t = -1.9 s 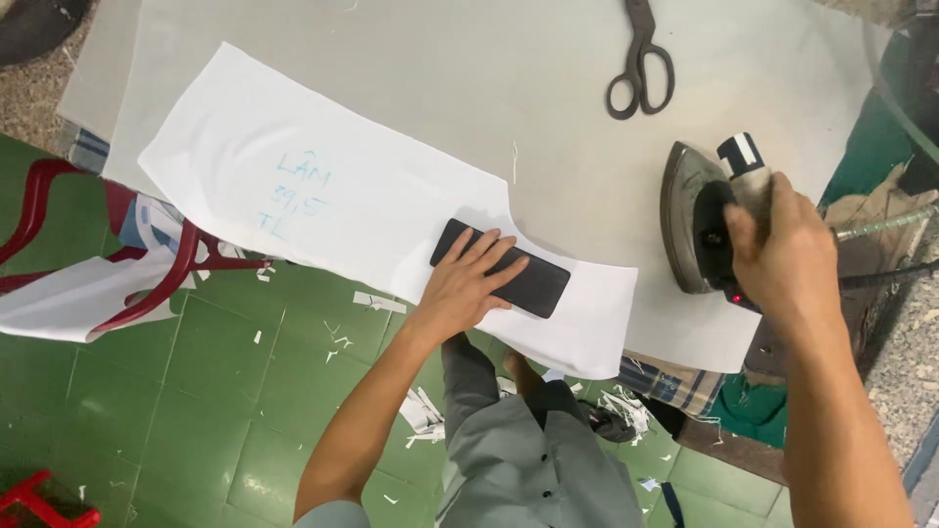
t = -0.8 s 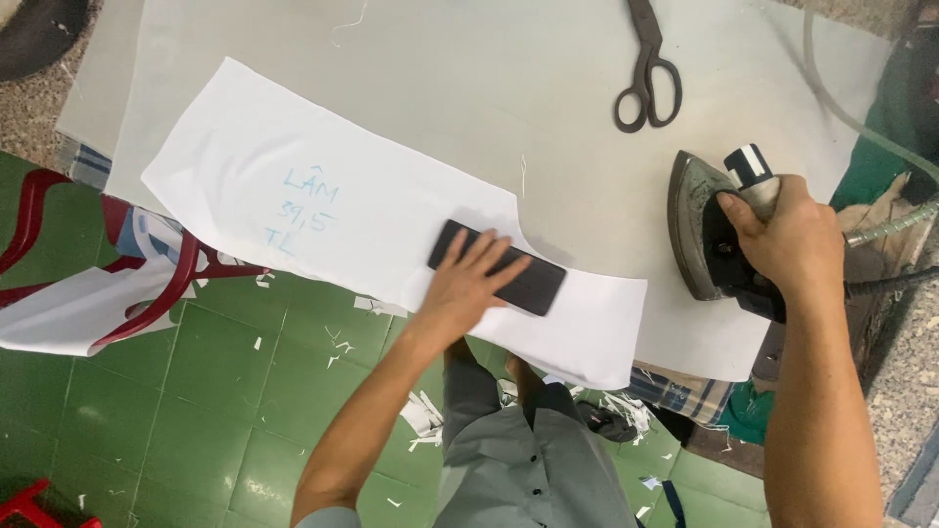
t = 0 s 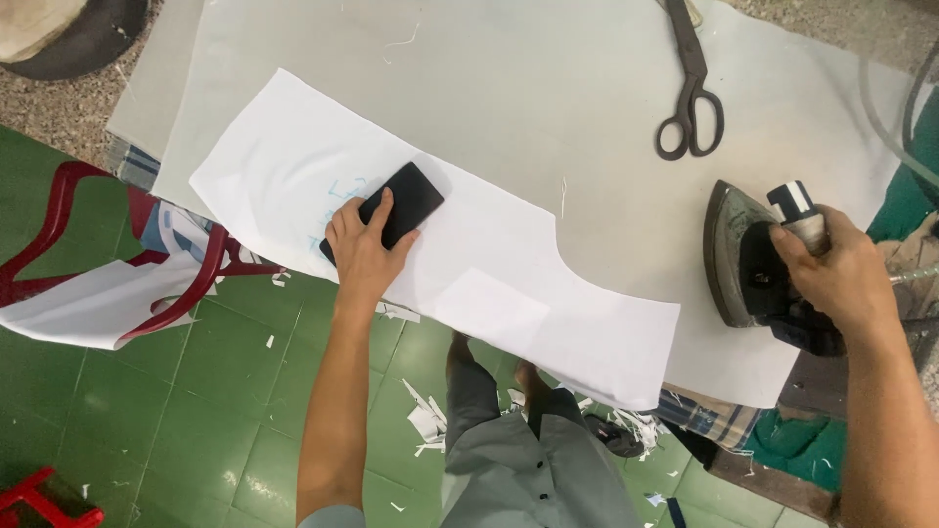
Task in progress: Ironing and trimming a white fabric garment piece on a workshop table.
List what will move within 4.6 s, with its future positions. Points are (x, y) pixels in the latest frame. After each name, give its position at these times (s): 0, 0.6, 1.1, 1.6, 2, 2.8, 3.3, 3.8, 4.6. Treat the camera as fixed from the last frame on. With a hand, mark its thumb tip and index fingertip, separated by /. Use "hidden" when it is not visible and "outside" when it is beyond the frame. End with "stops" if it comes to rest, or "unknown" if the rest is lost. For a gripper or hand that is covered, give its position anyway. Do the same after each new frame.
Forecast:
steam iron: (766, 258) (480, 293) (485, 318) (603, 397) (762, 277) (779, 248) stops
black rectangular pressing block: (383, 216) (355, 195) (353, 194) (449, 277) (519, 305) (456, 130) (506, 69) stops
white shirt panel with blue writing: (433, 251) (433, 251) (433, 251) (433, 251) (433, 251) (433, 251) (433, 251) (426, 244) (358, 197)
left hand: (414, 231)/(388, 193) (389, 215)/(358, 171) (385, 214)/(356, 170) (464, 309)/(483, 273) (528, 333)/(545, 299) (471, 163)/(476, 119) (516, 204)/(518, 152) (421, 183)/(402, 133) (278, 65)/(245, 27)
right hand: (780, 233)/(801, 224) (430, 280)/(459, 256) (435, 316)/(468, 317) (599, 388)/(621, 383) (793, 235)/(820, 255) (659, 346)/(683, 327) (527, 309)/(561, 286) (722, 410)/(768, 439) (501, 255)/(530, 227)

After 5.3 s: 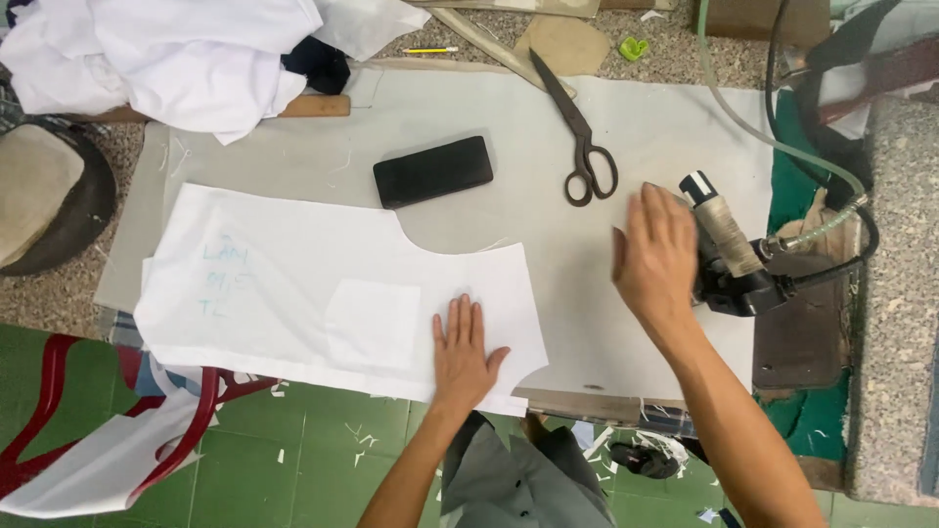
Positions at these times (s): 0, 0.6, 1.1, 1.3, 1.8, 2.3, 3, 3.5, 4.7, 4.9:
steam iron: (722, 257) (690, 253) (540, 308) (494, 316) (555, 323) (672, 309) (709, 297) stops
black rectangular pressing block: (433, 172) (433, 172) (433, 172) (440, 152) (434, 155) (523, 325) (452, 161) stops
large dark tailor scissors: (580, 133) (580, 133) (580, 133) (580, 133) (580, 133) (580, 133) (580, 133) (587, 227) (581, 449) (574, 441)
left hand: (509, 347)/(478, 305) (531, 324)/(529, 287) (439, 186)/(436, 138) (439, 181)/(441, 140) (435, 182)/(440, 144) (513, 347)/(542, 328) (469, 228)/(458, 186) (504, 356)/(484, 311) (544, 364)/(543, 359) (545, 365)/(544, 363)
right hand: (617, 228)/(633, 196) (690, 233)/(714, 210) (511, 287)/(545, 295) (456, 302)/(485, 308) (530, 295)/(559, 310) (662, 281)/(696, 293) (595, 222)/(591, 198) (574, 267)/(606, 245) (591, 494)/(573, 487) (577, 486)/(565, 474)

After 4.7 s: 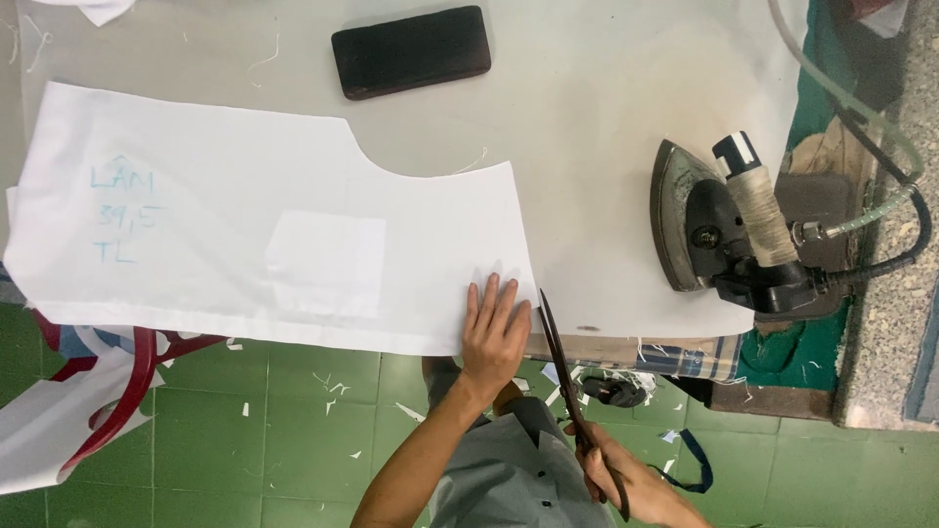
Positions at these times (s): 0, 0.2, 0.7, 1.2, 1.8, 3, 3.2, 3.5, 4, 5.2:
large dark tailor scissors: (572, 399) (565, 391) (557, 379) (558, 364) (555, 349) (541, 297) (538, 281) (540, 281) (538, 268) outside
white shirt panel with blue writing: (279, 232) (279, 232) (279, 232) (279, 232) (279, 232) (279, 232) (279, 232) (279, 232) (279, 232) (298, 247)
left hand: (529, 307)/(528, 301) (530, 308)/(530, 306) (529, 305)/(529, 304) (529, 306)/(530, 306) (528, 306)/(529, 306) (526, 312)/(526, 306) (521, 313)/(526, 306) (518, 311)/(525, 303) (522, 311)/(525, 305) (213, 323)/(205, 311)
right hand: (583, 446)/(560, 436) (567, 438)/(550, 422) (556, 429)/(549, 428) (556, 408)/(546, 401) (556, 391)/(543, 387) (539, 344)/(534, 360) (534, 317)/(527, 336) (540, 317)/(529, 337) (533, 305)/(531, 330) (489, 15)/outside

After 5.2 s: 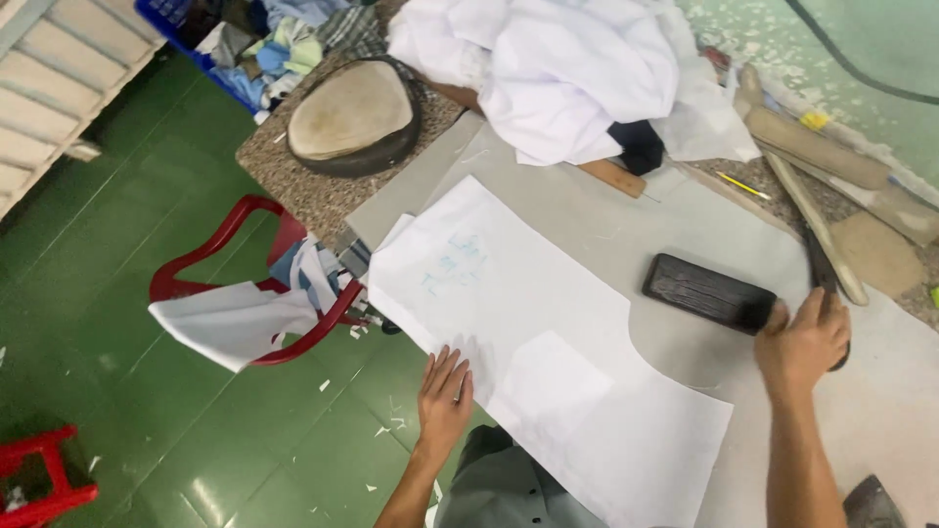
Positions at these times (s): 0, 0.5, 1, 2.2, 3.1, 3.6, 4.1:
white shirt panel with blue writing: (536, 352) (522, 338) hidden (539, 523) (534, 359) (558, 388) (559, 391)
left hand: (468, 374)/(470, 363) (387, 309)/(386, 319) unknown
right hand: (782, 303)/(821, 288) (634, 306)/(668, 288) outside outside (645, 514)/(692, 515) outside (568, 368)/(574, 353)

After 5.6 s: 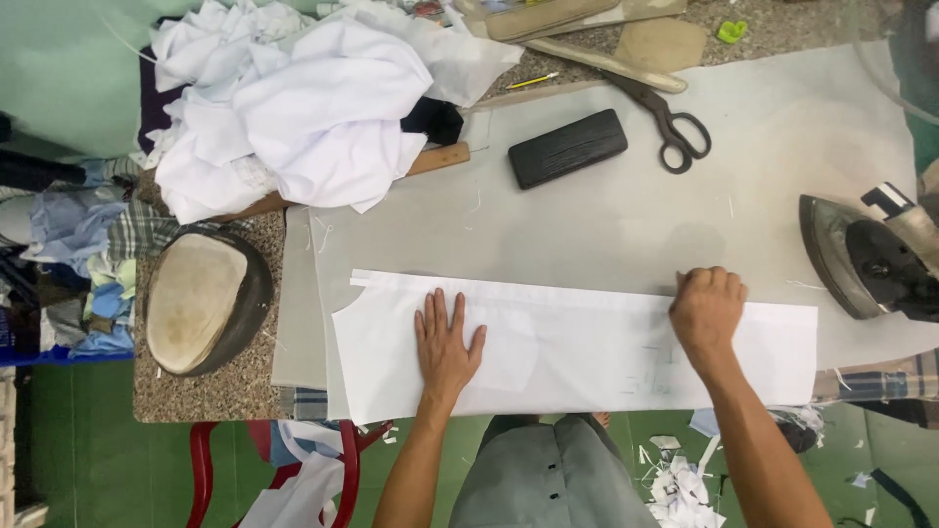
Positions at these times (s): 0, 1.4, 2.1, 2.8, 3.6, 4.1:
steam iron: (873, 257) (869, 192) (873, 159) (866, 192) (579, 300) (675, 298)
black rectangular pressing block: (568, 148) (454, 300) stops
left hand: (484, 327)/(459, 295) (524, 301)/(491, 287) (784, 338)/(769, 307) (859, 400)/(839, 383) (788, 330)/(722, 304) (886, 336)/(808, 310)
right hand: (680, 274)/(691, 283) (923, 171)/outside outside (851, 181)/(848, 156) (548, 322)/(566, 304) (665, 321)/(683, 300)

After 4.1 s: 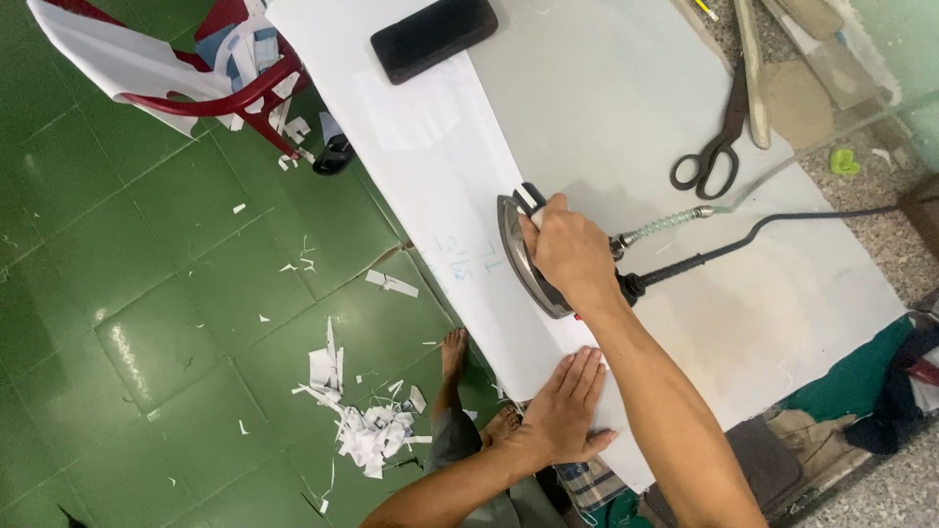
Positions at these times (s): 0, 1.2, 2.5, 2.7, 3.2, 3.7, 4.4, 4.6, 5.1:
steam iron: (550, 252) (520, 237) (576, 328) (586, 369) (603, 413) (611, 414) (731, 364) (736, 367) (710, 328)
black rectangular pressing block: (434, 34) (434, 34) (434, 34) (434, 34) (437, 41) (531, 263) (595, 376) (597, 376) (580, 369)
left hand: (615, 433)/(603, 365) (613, 436)/(604, 367) (519, 488)/(545, 448) (476, 467)/(506, 463) (457, 82)/(445, 17) (511, 288)/(546, 260) (577, 412)/(604, 372) (573, 411)/(599, 367) (481, 187)/(503, 161)
right hand: (523, 218)/(552, 231) (489, 200)/(523, 204) (571, 279)/(585, 304) (594, 325)/(601, 352) (631, 380)/(633, 416) (635, 382)/(637, 415) (762, 328)/(776, 362) (766, 339)/(773, 358) (717, 307)/(760, 294)

